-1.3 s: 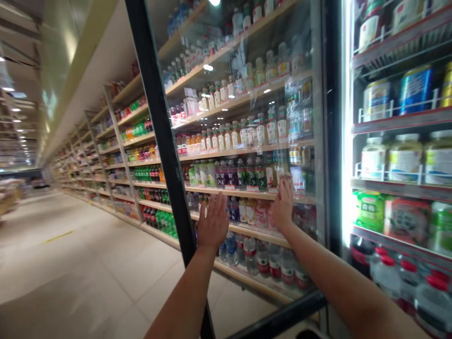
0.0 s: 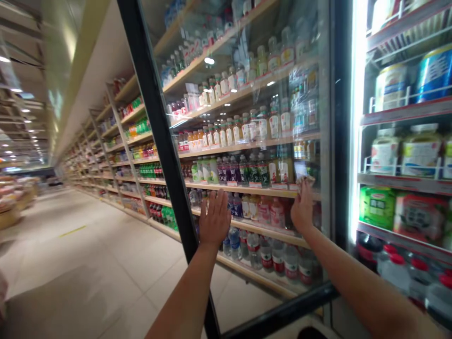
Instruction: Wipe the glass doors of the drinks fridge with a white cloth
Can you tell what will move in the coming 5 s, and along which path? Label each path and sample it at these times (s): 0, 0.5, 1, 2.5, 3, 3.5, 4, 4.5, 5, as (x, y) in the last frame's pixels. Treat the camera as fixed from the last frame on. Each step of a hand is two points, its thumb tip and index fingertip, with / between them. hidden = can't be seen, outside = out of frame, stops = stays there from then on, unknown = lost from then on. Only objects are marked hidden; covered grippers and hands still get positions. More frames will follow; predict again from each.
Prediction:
white cloth: (305, 181) (241, 230) (309, 209) (238, 176) (219, 144) (199, 122) (198, 119) (206, 124) (201, 133)
left hand: (228, 208)/(227, 193) (229, 208)/(227, 193) (229, 208)/(227, 192) (238, 194)/(246, 181) (223, 166)/(233, 149) (207, 151)/(216, 132) (208, 147)/(216, 130) (215, 151)/(224, 135) (211, 159)/(219, 142)
right hand: (299, 196)/(303, 180) (251, 245)/(236, 236) (310, 225)/(307, 208) (252, 176)/(257, 158) (253, 177)/(255, 159) stops

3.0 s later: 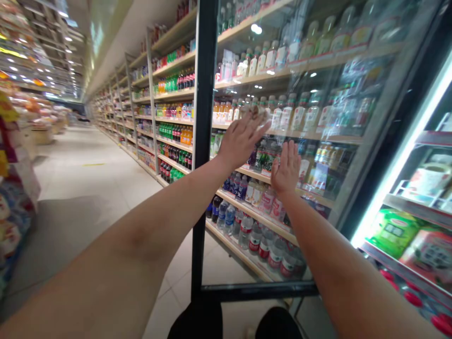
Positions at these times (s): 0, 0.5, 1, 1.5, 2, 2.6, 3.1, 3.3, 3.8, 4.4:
white cloth: (256, 114) (244, 82) (244, 78) (250, 86) (242, 96) (254, 142) (257, 157) (254, 130) (252, 153) (251, 152)
left hand: (252, 138)/(267, 124) (241, 117)/(256, 100) (243, 114)/(257, 97) (248, 120)/(263, 106) (243, 127)/(256, 112) (246, 160)/(261, 153) (248, 169)/(261, 165) (245, 151)/(260, 143) (243, 177)/(259, 169) (243, 177)/(257, 169)

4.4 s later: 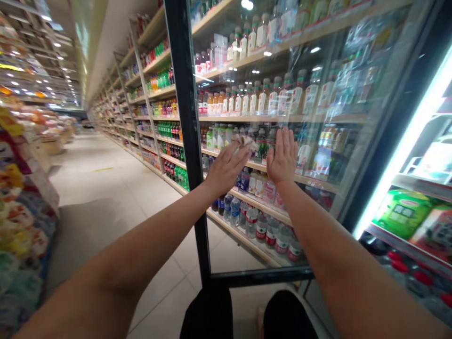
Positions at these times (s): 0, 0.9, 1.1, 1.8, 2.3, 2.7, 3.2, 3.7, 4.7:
white cloth: (244, 143) (235, 126) (251, 170) (236, 114) (232, 101) (228, 101) (227, 69) (227, 53) (217, 53)
left hand: (238, 170)/(252, 160) (232, 153)/(245, 139) (239, 177)/(255, 172) (233, 146)/(248, 131) (231, 136)/(245, 120) (226, 135)/(241, 117) (230, 110)/(243, 87) (231, 97)/(246, 69) (223, 96)/(236, 70)

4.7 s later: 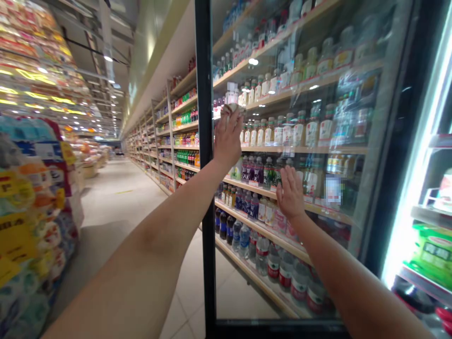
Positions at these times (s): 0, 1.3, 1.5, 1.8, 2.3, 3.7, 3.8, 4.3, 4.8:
white cloth: (231, 111) (289, 150) (260, 114) (265, 159) (240, 143) (259, 218) (247, 204) (240, 188) (266, 182)
left hand: (235, 139)/(245, 120) (274, 161)/(292, 156) (259, 141)/(272, 126) (257, 178)/(272, 170) (243, 169)/(254, 150) (261, 235)/(270, 223) (253, 226)/(259, 212) (251, 209)/(254, 193) (270, 203)/(276, 188)
right hand: (279, 185)/(281, 169) (279, 199)/(279, 182) (280, 198)/(279, 182) (286, 191)/(283, 177) (316, 175)/(323, 158) (319, 174)/(325, 156) (319, 174)/(325, 156) (316, 175)/(322, 156) (315, 174)/(320, 156)

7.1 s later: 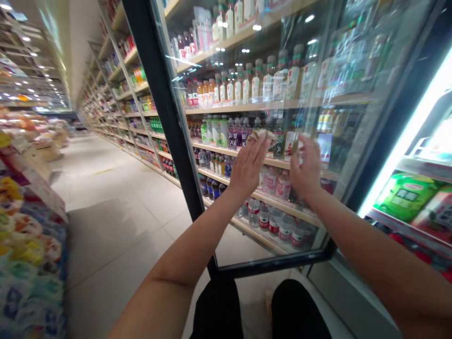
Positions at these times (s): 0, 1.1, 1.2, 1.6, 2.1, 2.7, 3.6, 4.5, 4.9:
white cloth: (262, 138) (268, 124) (258, 140) (255, 120) (251, 110) (285, 90) (342, 98) (328, 62) (294, 43)
left hand: (259, 163)/(270, 145) (232, 117)/(229, 85) (232, 116)/(229, 85) (231, 117)/(228, 84) (234, 117)/(229, 83) (231, 119)/(228, 85) (231, 117)/(227, 85) (233, 121)/(229, 86) (231, 116)/(229, 85)
right hand: (294, 153)/(292, 134) (267, 152)/(266, 129) (260, 158)/(254, 138) (259, 138)/(254, 115) (258, 124)/(250, 106) (290, 118)/(286, 91) (336, 117)/(344, 98) (322, 80)/(323, 61) (296, 67)/(296, 49)

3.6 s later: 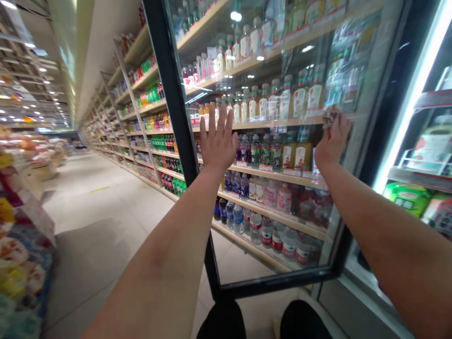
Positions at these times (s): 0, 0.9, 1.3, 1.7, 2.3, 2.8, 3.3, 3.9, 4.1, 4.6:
white cloth: (331, 117) (316, 89) (286, 76) (267, 82) (261, 107) (256, 93) (266, 87) (275, 118) (284, 98) (301, 96)
left hand: (235, 135)/(232, 109) (237, 138)/(233, 110) (236, 134)/(234, 109) (235, 135)/(234, 108) (236, 135)/(235, 108) (242, 142)/(234, 109) (237, 135)/(233, 109) stops
right hand: (328, 133)/(332, 117) (313, 103)/(311, 88) (290, 93)/(288, 79) (276, 98)/(268, 83) (266, 114)/(258, 99) (265, 101)/(254, 93) (272, 104)/(261, 93) (284, 123)/(271, 112) (288, 111)/(278, 99) (306, 115)/(297, 100)

